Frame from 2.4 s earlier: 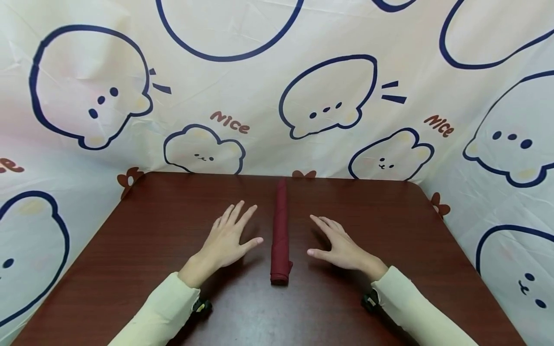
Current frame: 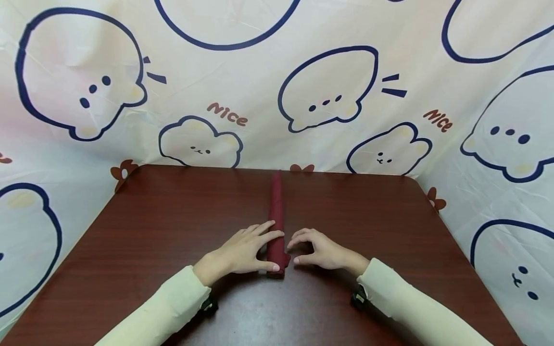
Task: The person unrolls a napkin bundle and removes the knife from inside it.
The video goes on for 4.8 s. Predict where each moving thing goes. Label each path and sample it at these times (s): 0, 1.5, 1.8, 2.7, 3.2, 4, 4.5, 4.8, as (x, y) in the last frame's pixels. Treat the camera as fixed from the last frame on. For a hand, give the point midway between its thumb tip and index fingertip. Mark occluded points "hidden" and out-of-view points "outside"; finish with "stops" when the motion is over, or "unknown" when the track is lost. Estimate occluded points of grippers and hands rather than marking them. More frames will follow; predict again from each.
dark red cloth napkin: (276, 228) (269, 226) (268, 227) (264, 227) (262, 229) (255, 232) stops
left hand: (276, 250) (261, 249) (260, 249) (270, 245) (265, 249) (250, 249) (242, 248) (243, 243)

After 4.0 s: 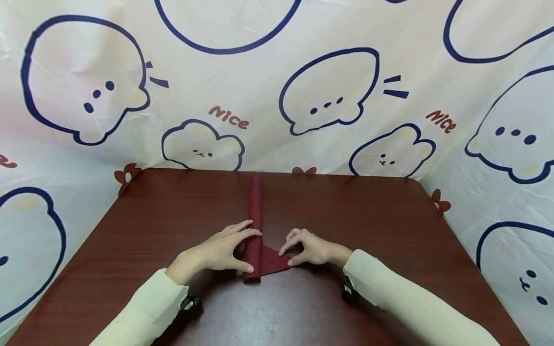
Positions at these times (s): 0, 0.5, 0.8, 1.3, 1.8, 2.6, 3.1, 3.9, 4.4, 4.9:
dark red cloth napkin: (257, 235) (253, 235) (253, 236) (253, 236) (251, 237) (254, 238) (252, 240) (246, 240) stops
left hand: (252, 251) (244, 250) (245, 245) (244, 246) (242, 245) (258, 243) (253, 250) (239, 249) (234, 248) (228, 248)

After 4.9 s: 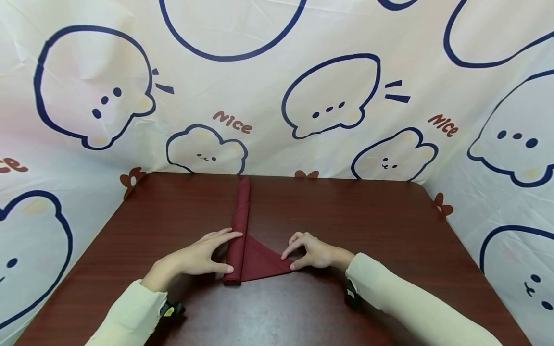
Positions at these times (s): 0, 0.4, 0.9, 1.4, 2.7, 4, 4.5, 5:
dark red cloth napkin: (246, 244) (246, 243) (248, 243) (250, 246) (240, 244) (238, 243) (263, 241) (283, 240)
left hand: (232, 251) (233, 250) (243, 243) (251, 255) (225, 252) (218, 252) (243, 250) (264, 248)
right hand: (280, 264) (280, 265) (280, 264) (279, 264) (280, 264) (285, 265) (310, 261) (329, 259)

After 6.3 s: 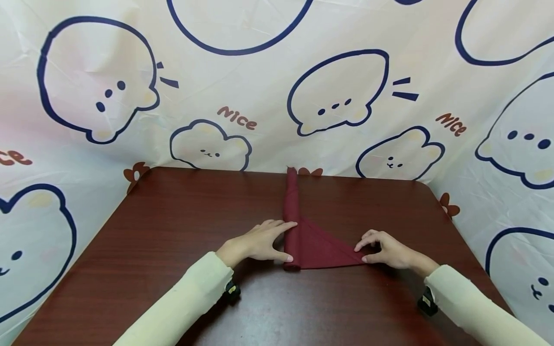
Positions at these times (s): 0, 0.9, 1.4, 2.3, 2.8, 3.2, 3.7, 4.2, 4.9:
left hand: (290, 241) (302, 247) unknown

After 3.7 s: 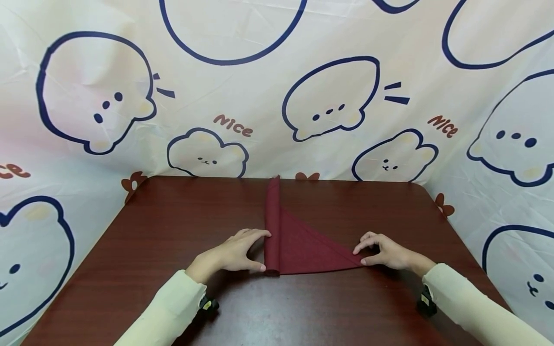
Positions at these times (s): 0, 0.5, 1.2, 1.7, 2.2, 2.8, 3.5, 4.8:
left hand: (263, 250) (264, 239) (280, 242) (280, 247) (272, 247) (263, 246) (250, 245) (256, 237)

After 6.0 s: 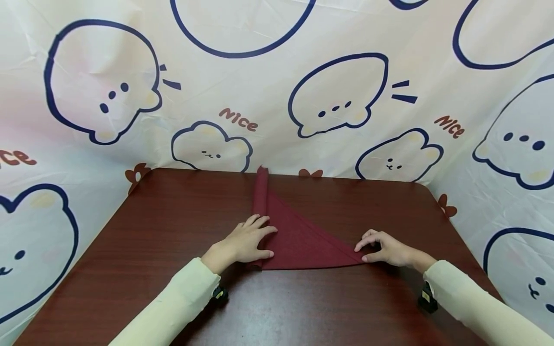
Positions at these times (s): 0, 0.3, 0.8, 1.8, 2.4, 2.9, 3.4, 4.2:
dark red cloth napkin: (288, 234) (288, 234) (286, 233) (277, 234) stops

